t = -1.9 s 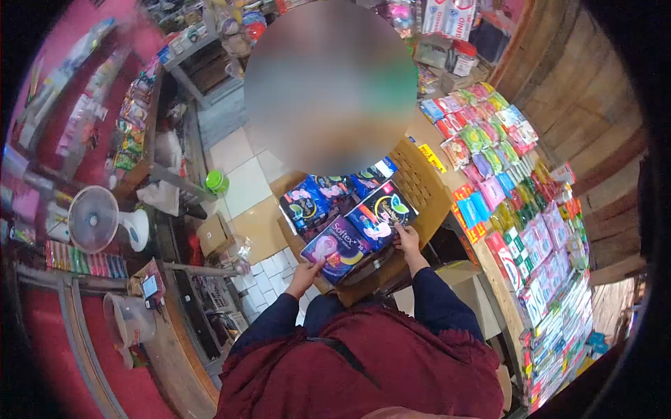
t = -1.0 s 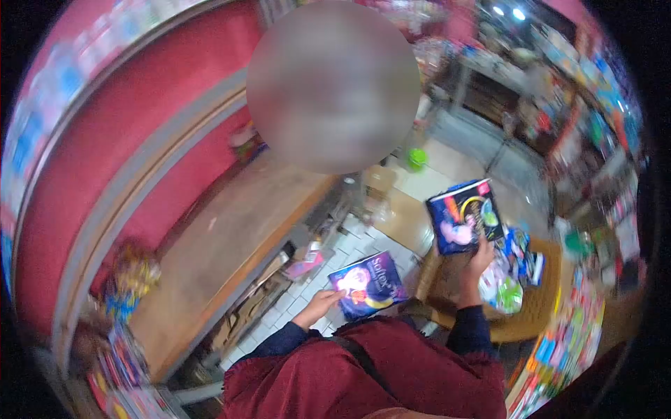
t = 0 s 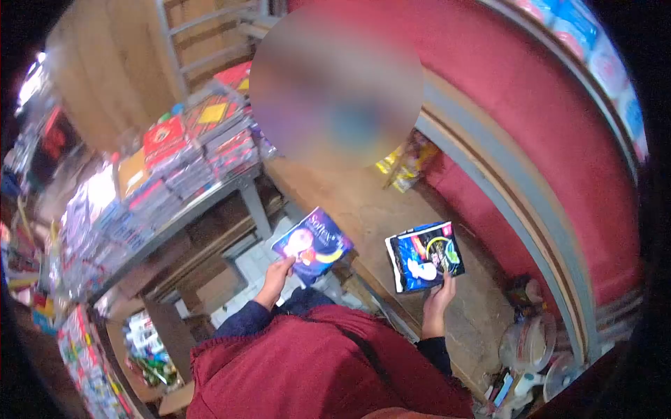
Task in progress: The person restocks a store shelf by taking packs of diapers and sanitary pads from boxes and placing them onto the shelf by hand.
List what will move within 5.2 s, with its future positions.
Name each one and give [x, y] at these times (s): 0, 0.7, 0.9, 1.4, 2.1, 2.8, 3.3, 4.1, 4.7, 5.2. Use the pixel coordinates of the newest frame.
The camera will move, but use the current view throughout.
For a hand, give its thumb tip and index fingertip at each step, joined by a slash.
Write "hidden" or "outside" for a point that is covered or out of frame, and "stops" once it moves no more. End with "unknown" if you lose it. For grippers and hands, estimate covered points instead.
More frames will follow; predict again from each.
purple Softex pad pack: [312, 246] [313, 165] [314, 155] [298, 155] [301, 151] [294, 145] stops
large black Relax Night pad pack: [425, 257] [378, 168] [367, 131] [329, 124] [331, 127] [324, 129] stops
left hand: [294, 256]/[292, 270] [297, 170]/[293, 184] [303, 159]/[298, 172] [289, 165]/[285, 179] [291, 161]/[291, 172] [290, 166]/[282, 180] [369, 311]/[356, 316] [397, 408]/[389, 404] outside outside
right hand: [448, 272]/[447, 265] [401, 205]/[401, 200] [387, 173]/[386, 170] [355, 144]/[353, 146] [342, 153]/[344, 159] [368, 205]/[371, 203] [369, 363]/[370, 358] outside outside outside

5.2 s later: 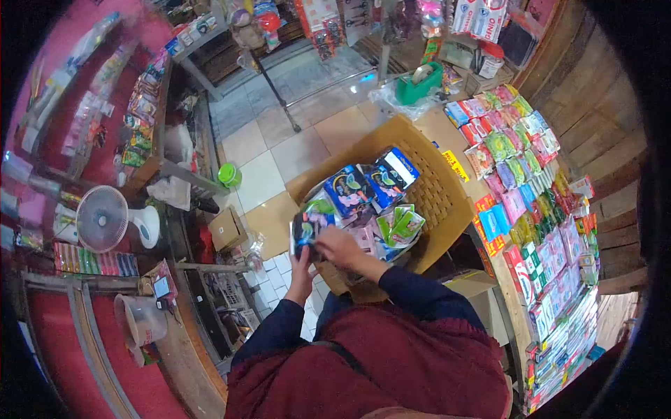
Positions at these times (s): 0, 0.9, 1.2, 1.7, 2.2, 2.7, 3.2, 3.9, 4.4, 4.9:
blue Relax Night pad pack: [312, 227] [294, 288] [286, 347] outside outside outside outside outside outside outside
blue Relax Night pad pack: [348, 191] [346, 196] [292, 280] outside outside outside outside outside stops
left hand: [304, 249]/[300, 244] [275, 306]/[265, 297] [260, 367]/[267, 350] outside outside outside outside outside outside outside
right hand: [320, 248]/[321, 243] [352, 193]/[352, 190] [300, 259]/[299, 259] outside outside outside outside outside outside outside

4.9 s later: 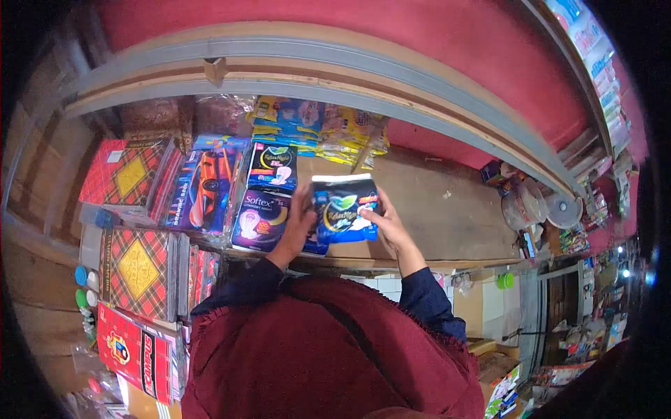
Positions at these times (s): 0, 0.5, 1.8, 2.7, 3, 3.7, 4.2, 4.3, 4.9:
blue Relax Night pad pack: [345, 208] [313, 199] stops
blue Relax Night pad pack: [517, 394] [517, 394] [517, 394] [517, 394] [517, 394] [517, 395] [526, 376] [525, 374] [521, 364]
left hand: [318, 213]/[304, 184] [320, 260]/[320, 232] [426, 297]/[431, 268] unknown
right hand: [361, 213]/[369, 184] [323, 199]/[325, 195] [457, 323]/[454, 317] [488, 388]/[486, 384] [508, 387]/[507, 386] [515, 398]/[515, 400] [532, 390]/[533, 390] [529, 399]/[531, 401] [520, 408]/[522, 409]

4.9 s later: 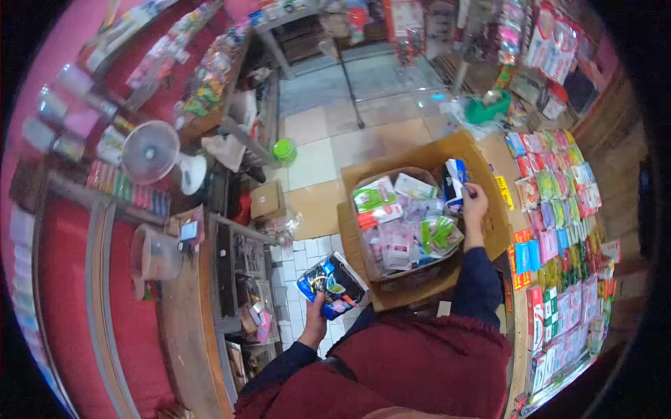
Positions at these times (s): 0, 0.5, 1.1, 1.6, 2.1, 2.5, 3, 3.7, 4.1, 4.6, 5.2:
blue Relax Night pad pack: [332, 286] [242, 400] outside outside outside outside outside outside outside stops
blue Relax Night pad pack: [455, 184] [225, 350] [200, 410] outside outside outside outside outside hidden hidden hidden
left hand: [320, 293]/[323, 283] [229, 415]/[236, 400] outside outside outside outside outside outside outside outside outside
right hand: [463, 189]/[466, 185] [232, 345]/[230, 339] [189, 400]/[187, 398] outside/[192, 418] outside outside outside outside outside outside outside

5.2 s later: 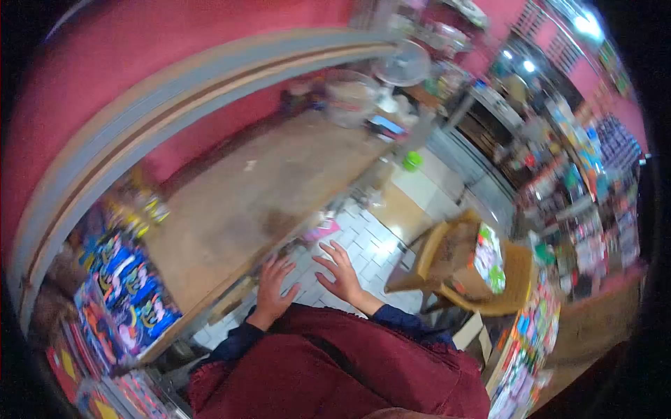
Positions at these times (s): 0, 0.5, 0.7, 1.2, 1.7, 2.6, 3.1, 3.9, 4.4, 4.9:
green Nuvo soap pouch: hidden [496, 277] [496, 277] [496, 277] [496, 277] [496, 277] [517, 262] [459, 233] [350, 276] [236, 316]
green Nuvo soap pouch: hidden hidden hidden hidden hidden hidden [522, 264] [475, 236] [389, 261] [241, 286]
left hand: [299, 286]/[295, 265] [431, 288]/[440, 271] [449, 276]/[459, 261] [479, 236]/[486, 231] [485, 238]/[491, 234] [504, 256]/[504, 252] [517, 258]/[511, 257] [465, 229]/[463, 228] [355, 275]/[349, 272] [231, 315]/[228, 314]
right hand: [320, 275]/[315, 258] [432, 289]/[440, 278] [447, 281]/[454, 273] [476, 246]/[481, 243] [491, 266]/[495, 265] [502, 284]/[506, 279] [524, 267]/[525, 267] [483, 246]/[478, 241] [366, 269]/[358, 266] [233, 288]/[231, 295]

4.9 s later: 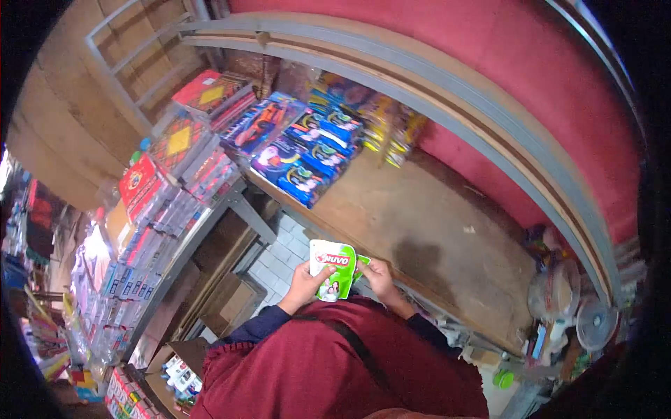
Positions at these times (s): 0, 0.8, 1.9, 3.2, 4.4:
green Nuvo soap pouch: [331, 269] [256, 176] [343, 167] [318, 189] hidden
green Nuvo soap pouch: [361, 266] [327, 206] [310, 179] hidden hidden
left hand: [331, 265]/[331, 261] [250, 173]/[257, 172] [291, 166]/[297, 149] [314, 214]/[321, 211] [470, 413]/[469, 414]
right hand: [358, 261]/[351, 259] [335, 205]/[332, 204] [355, 171]/[358, 170] [375, 257]/[382, 250] outside

